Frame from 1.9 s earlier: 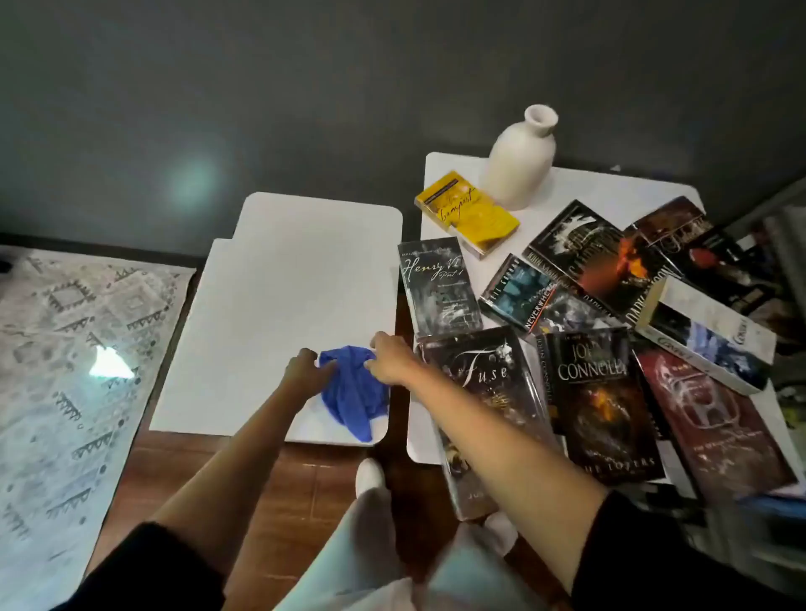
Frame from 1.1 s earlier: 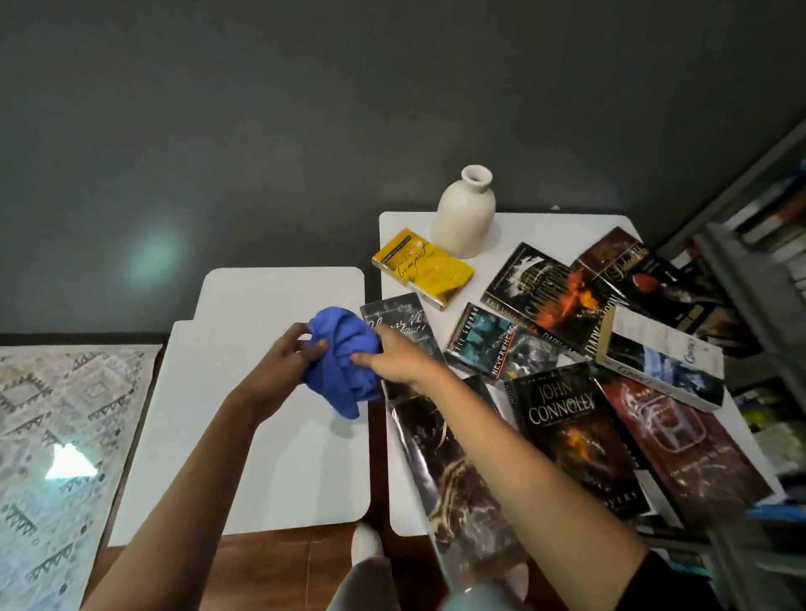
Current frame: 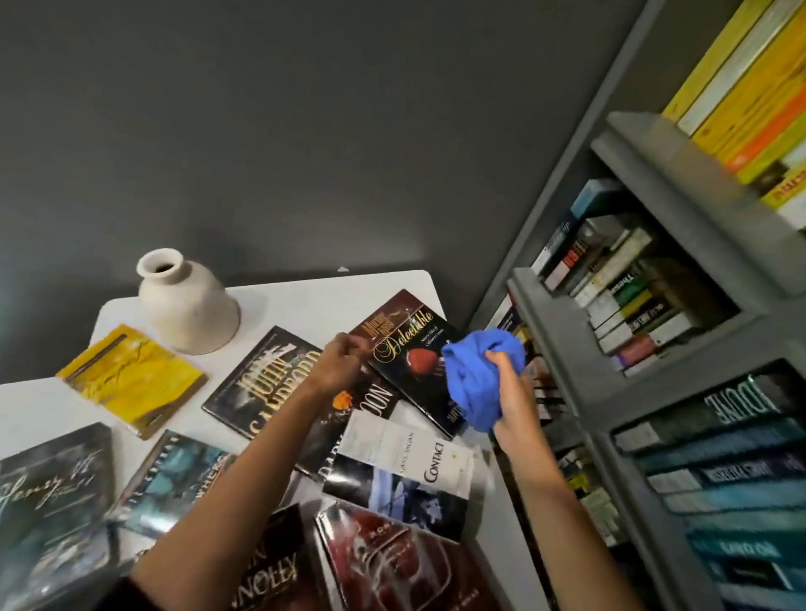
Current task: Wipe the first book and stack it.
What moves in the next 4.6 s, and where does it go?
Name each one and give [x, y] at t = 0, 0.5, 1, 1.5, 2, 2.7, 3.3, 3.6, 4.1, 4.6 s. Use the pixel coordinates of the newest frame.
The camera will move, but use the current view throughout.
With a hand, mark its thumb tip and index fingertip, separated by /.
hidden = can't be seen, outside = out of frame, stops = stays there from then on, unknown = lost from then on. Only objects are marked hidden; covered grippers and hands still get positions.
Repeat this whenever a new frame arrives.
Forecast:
blue cloth: [479, 374] [495, 388] [489, 398] [533, 374] [457, 280] [438, 264] [413, 279] [374, 322] [368, 331] [382, 348]
Murder Most Delectable book with strawberry cover: [418, 358] [419, 362] [426, 353] [423, 340] [439, 352] [437, 372] [432, 377] [430, 373] [431, 382] [439, 382]
left hand: [362, 351]/[369, 353] [351, 327]/[346, 343] [366, 309]/[364, 318] [354, 282]/[353, 295] [356, 276]/[374, 289] [357, 276]/[380, 288] [349, 278]/[373, 288] [343, 271]/[367, 299] [346, 294]/[374, 322] [356, 283]/[379, 315]
right hand: [483, 355]/[477, 355] [507, 372]/[475, 371] [503, 383]/[483, 384] [565, 332]/[520, 346] [446, 278]/[452, 260] [431, 278]/[429, 252] [409, 288]/[402, 263] [370, 343]/[357, 314] [365, 355]/[350, 323] [375, 378]/[361, 343]

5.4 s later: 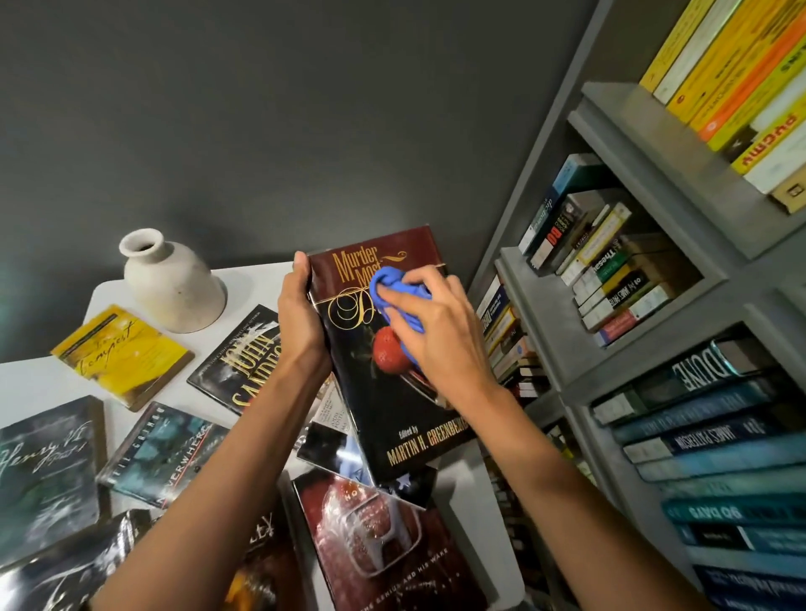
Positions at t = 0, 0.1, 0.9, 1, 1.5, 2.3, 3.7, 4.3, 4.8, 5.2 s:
blue cloth: [397, 295] [364, 316] [434, 342] [434, 370] [378, 379] [364, 442] [360, 296] [369, 281] [340, 379] [327, 376]
Murder Most Delectable book with strawberry cover: [390, 349] [390, 349] [378, 358] [370, 356] [356, 346] [354, 352] [362, 376] [376, 375] [366, 377] [367, 375]
left hand: [304, 250]/[345, 258] [307, 251]/[349, 264] [296, 264]/[341, 275] [280, 258]/[325, 268] [265, 254]/[306, 260] [256, 270]/[301, 272] [258, 280]/[309, 288] [295, 274]/[307, 292] [299, 262]/[292, 290] [282, 264]/[289, 278]
right hand: [388, 311]/[383, 285] [356, 338]/[346, 309] [426, 353]/[417, 326] [428, 389]/[414, 360] [372, 396]/[362, 370] [364, 462]/[344, 442] [348, 307]/[346, 281] [355, 273]/[357, 251] [332, 397]/[317, 371] [319, 395]/[303, 377]

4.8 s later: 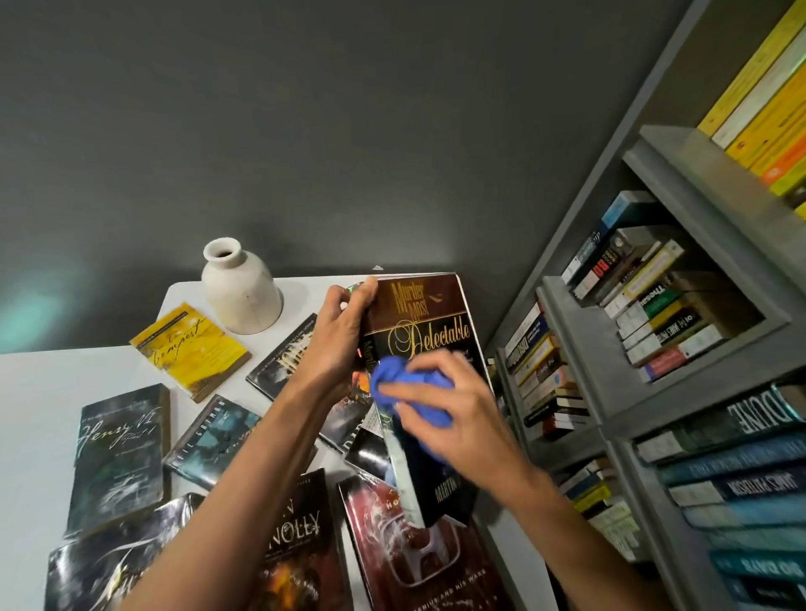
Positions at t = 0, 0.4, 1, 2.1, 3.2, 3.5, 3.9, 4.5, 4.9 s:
blue cloth: [407, 387] [395, 382] [393, 314] [509, 399] [495, 354] [481, 342] [480, 342] [466, 327] [458, 382]
Murder Most Delectable book with strawberry cover: [426, 388] [424, 387] [432, 399] [419, 378] [414, 281] [407, 274] [407, 273] [407, 278] [395, 282]
left hand: [373, 277]/[364, 302] [356, 278]/[360, 291] [342, 301]/[354, 320] [335, 355]/[352, 359] [358, 295]/[365, 306] [355, 296]/[361, 300] [370, 305]/[362, 303] [372, 329]/[357, 297] [303, 333]/[284, 318]
right hand: [399, 402]/[385, 377] [388, 399]/[372, 382] [385, 320]/[381, 304] [490, 377]/[501, 362] [472, 309]/[471, 329] [457, 302]/[459, 319] [452, 311]/[463, 320] [452, 319]/[477, 311] [423, 354]/[440, 356]

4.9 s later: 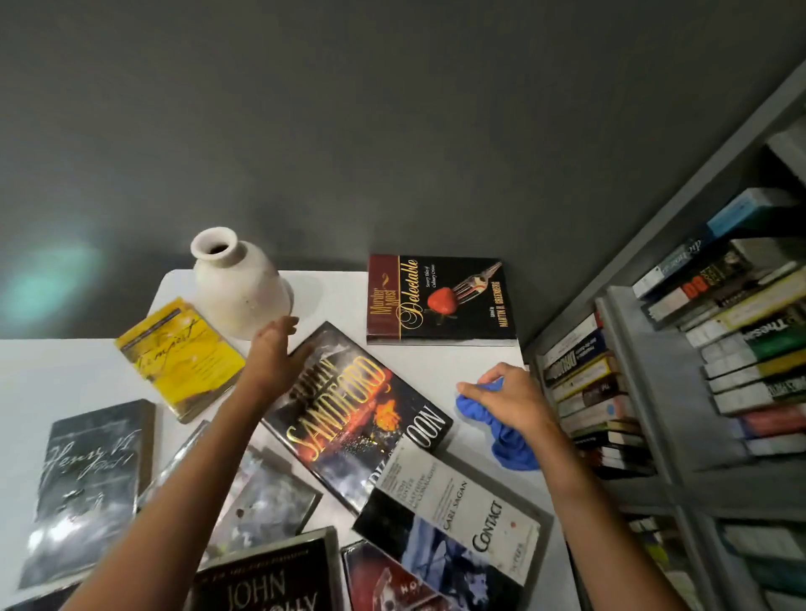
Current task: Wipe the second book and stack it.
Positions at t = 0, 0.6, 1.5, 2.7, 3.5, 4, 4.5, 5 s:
blue cloth: [499, 426] [474, 464] [488, 434] [549, 499] [439, 439] [464, 455] [474, 357] [416, 396]
John Sandford Dark of the Moon book: [353, 411] [345, 419] [288, 374] [291, 523] [260, 498] [296, 510] [333, 507] [341, 498]
left hand: [311, 348]/[290, 326] [275, 377]/[258, 390] [237, 315]/[243, 314] [170, 448]/[258, 433] [150, 424]/[216, 408] [197, 426]/[239, 424] [212, 422]/[266, 400] [227, 408]/[276, 396]
right hand: [456, 385]/[478, 388] [426, 435]/[447, 446] [428, 395]/[443, 406] [503, 390]/[492, 394] [410, 444]/[422, 419] [436, 460]/[443, 428] [451, 359]/[464, 340] [382, 405]/[395, 382]

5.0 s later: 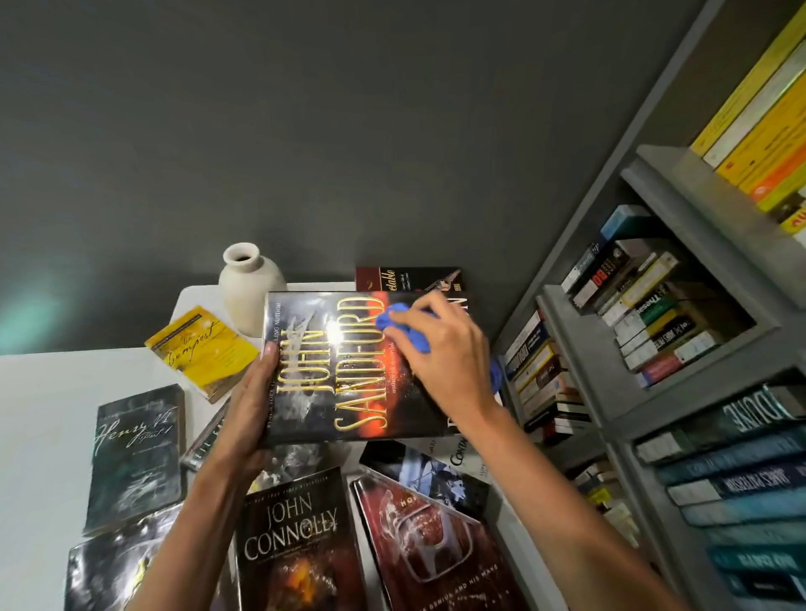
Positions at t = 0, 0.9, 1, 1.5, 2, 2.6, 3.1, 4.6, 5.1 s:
blue cloth: [407, 326] [408, 363] [416, 390] [420, 387] [420, 352] [426, 318] [431, 304] [362, 341] [362, 358]
John Sandford Dark of the Moon book: [370, 365] [367, 353] [363, 355] [372, 343] [373, 345] [382, 352] [385, 358] [417, 404] [419, 401]
left hand: [279, 347]/[308, 345] [272, 334]/[300, 336] [273, 336]/[296, 337] [284, 331]/[301, 330] [284, 334]/[304, 333] [293, 337]/[316, 336] [297, 340]/[319, 333] [331, 342]/[361, 347] [322, 340]/[363, 354]
right hand: [386, 333]/[393, 319] [392, 367]/[399, 353] [402, 392]/[406, 379] [405, 388]/[407, 370] [403, 355]/[410, 340] [412, 318]/[421, 306] [419, 302]/[428, 291] [346, 350]/[337, 330] [347, 370]/[336, 350]

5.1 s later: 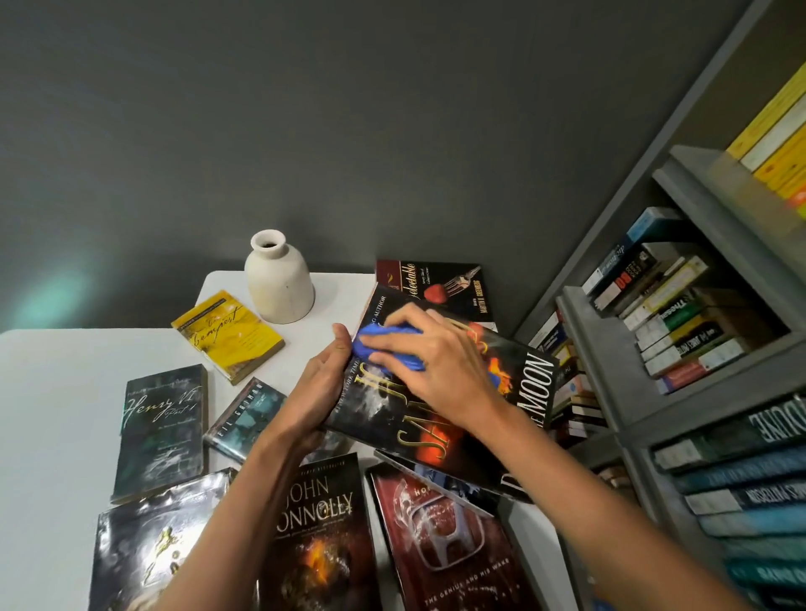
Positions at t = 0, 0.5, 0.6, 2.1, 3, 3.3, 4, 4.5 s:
blue cloth: [388, 345] [405, 379] [424, 344] [389, 314] [391, 388] [456, 380] [428, 384] [445, 353]
John Sandford Dark of the Moon book: [441, 391] [435, 371] [437, 371] [455, 389] [456, 367] [438, 343] [429, 314] [437, 324]
left hand: [348, 326]/[387, 342] [343, 321]/[383, 337] [348, 322]/[386, 336] [362, 333]/[392, 338] [366, 329]/[389, 338] [346, 318]/[369, 324] [349, 307]/[363, 314] [365, 319]/[379, 319]
right hand: [373, 355]/[362, 335] [391, 390]/[378, 372] [409, 353]/[401, 338] [374, 315]/[371, 297] [376, 390]/[373, 362] [443, 379]/[436, 354] [406, 386]/[409, 357] [433, 347]/[438, 328]

